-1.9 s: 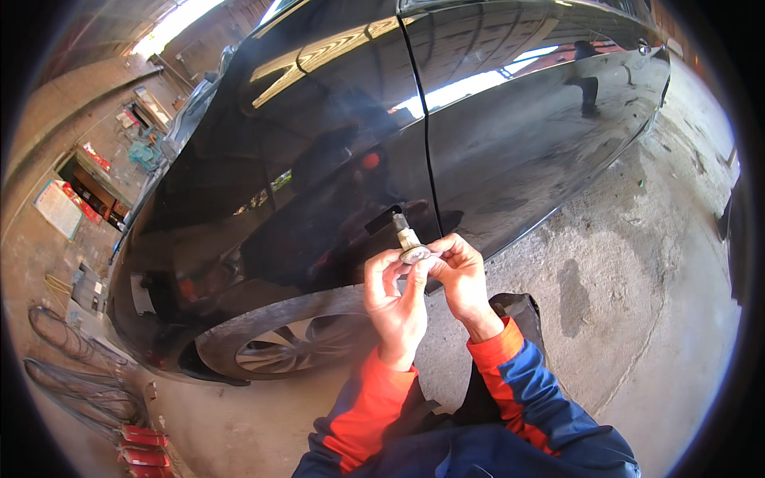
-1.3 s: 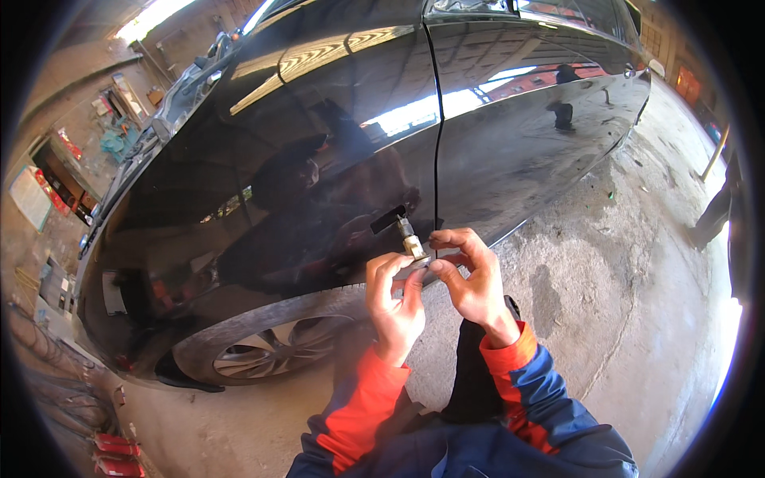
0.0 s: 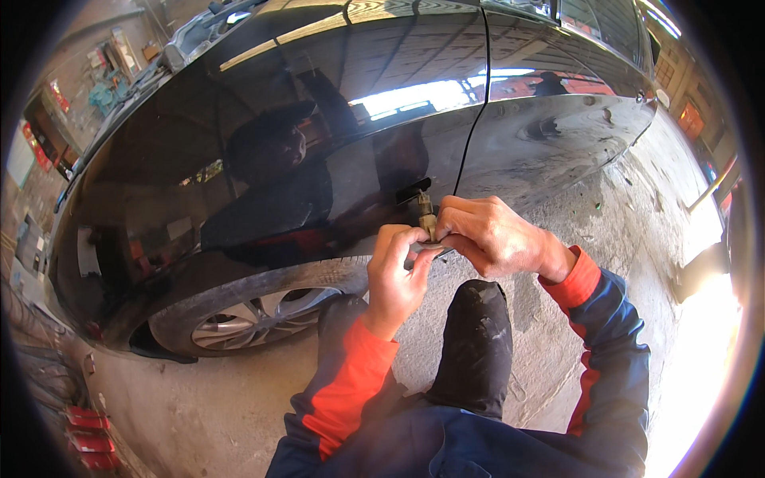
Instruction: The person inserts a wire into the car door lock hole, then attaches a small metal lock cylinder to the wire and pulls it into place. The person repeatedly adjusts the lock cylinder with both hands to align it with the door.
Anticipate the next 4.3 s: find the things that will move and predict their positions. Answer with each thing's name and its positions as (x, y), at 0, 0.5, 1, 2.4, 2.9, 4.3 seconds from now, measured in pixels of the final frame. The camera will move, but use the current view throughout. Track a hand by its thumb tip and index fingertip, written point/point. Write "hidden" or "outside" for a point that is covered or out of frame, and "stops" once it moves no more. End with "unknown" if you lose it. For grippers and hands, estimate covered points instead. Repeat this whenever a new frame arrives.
oval side marker lamp with socket: (428, 239) (433, 239) (432, 240) (428, 234) (423, 237) (407, 235)
left hand: (431, 247)/(424, 233) (439, 247)/(428, 235) (438, 249)/(424, 244) (418, 237)/(418, 235) (425, 250)/(418, 238) (405, 249)/(402, 235)
right hand: (452, 245)/(448, 235) (454, 246)/(451, 238) (457, 244)/(451, 241) (446, 242)/(450, 234) (439, 245)/(445, 236) (422, 244)/(422, 235)

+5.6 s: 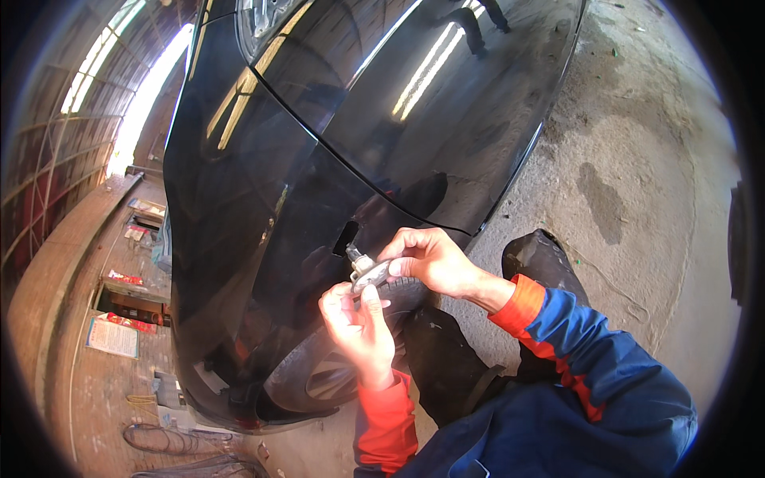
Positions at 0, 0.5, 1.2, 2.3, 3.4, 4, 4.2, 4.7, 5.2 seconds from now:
oval side marker lamp with socket: (371, 274) (364, 276) (359, 280) (364, 281) (356, 287) (348, 291) (354, 275) stops
left hand: (371, 289)/(350, 283) (365, 292)/(350, 288) (351, 298)/(342, 296) (361, 295)/(349, 295) (347, 305)/(336, 296) (338, 302)/(328, 291) (339, 294)/(330, 283) (341, 299)/(338, 280) (348, 293)/(343, 284)
right hand: (390, 268)/(381, 262) (381, 268)/(379, 264) (375, 273)/(366, 266) (383, 269)/(367, 266) (378, 270)/(365, 270) (370, 274)/(354, 280) (370, 271)/(360, 275) (365, 269)/(356, 273) (380, 268)/(372, 267)

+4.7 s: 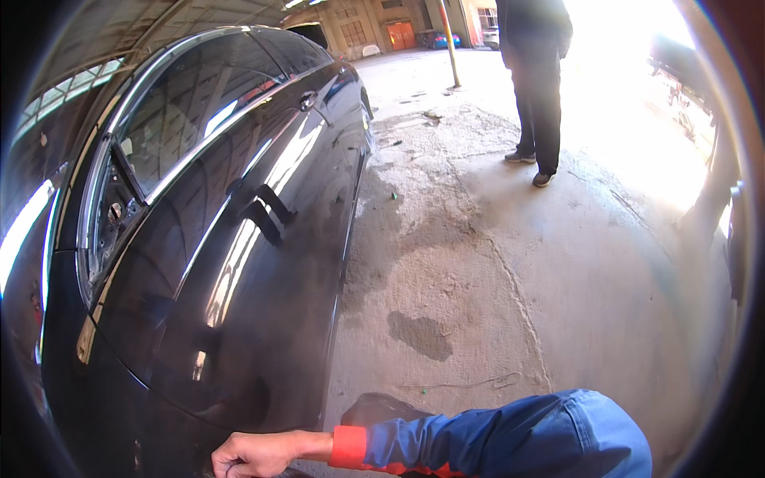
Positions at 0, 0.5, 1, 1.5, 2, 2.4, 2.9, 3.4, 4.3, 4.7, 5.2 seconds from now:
right hand: outside (239, 477)/(233, 477) (240, 474)/(237, 473) (242, 472)/(240, 467) (246, 473)/(241, 466) (241, 472)/(238, 466) (239, 469)/(239, 466) (240, 471)/(239, 468) (242, 473)/(242, 471) (238, 474)/(234, 473) (237, 477)/(231, 474)

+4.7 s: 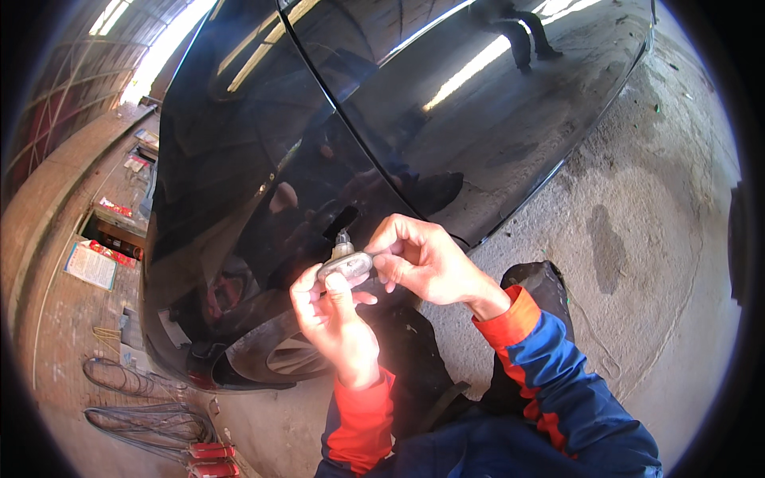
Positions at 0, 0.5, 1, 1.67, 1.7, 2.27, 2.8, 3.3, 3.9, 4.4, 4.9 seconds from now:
left hand: (330, 276)/(321, 263) (326, 275)/(320, 261) (325, 274)/(319, 260) (318, 272)/(317, 258) (318, 272)/(317, 259) (321, 275)/(314, 263) (336, 280)/(322, 266) (360, 276)/(345, 260) (359, 279)/(347, 265) (368, 276)/(353, 262) (363, 280)/(352, 267)
right hand: (376, 259)/(372, 256) (372, 262)/(368, 255) (370, 258)/(366, 251) (366, 253)/(366, 233) (366, 253)/(367, 234) (364, 251)/(360, 238) (372, 259)/(365, 253) (386, 261)/(377, 257) (380, 267)/(368, 264) (386, 265)/(372, 267) (381, 271)/(366, 262)

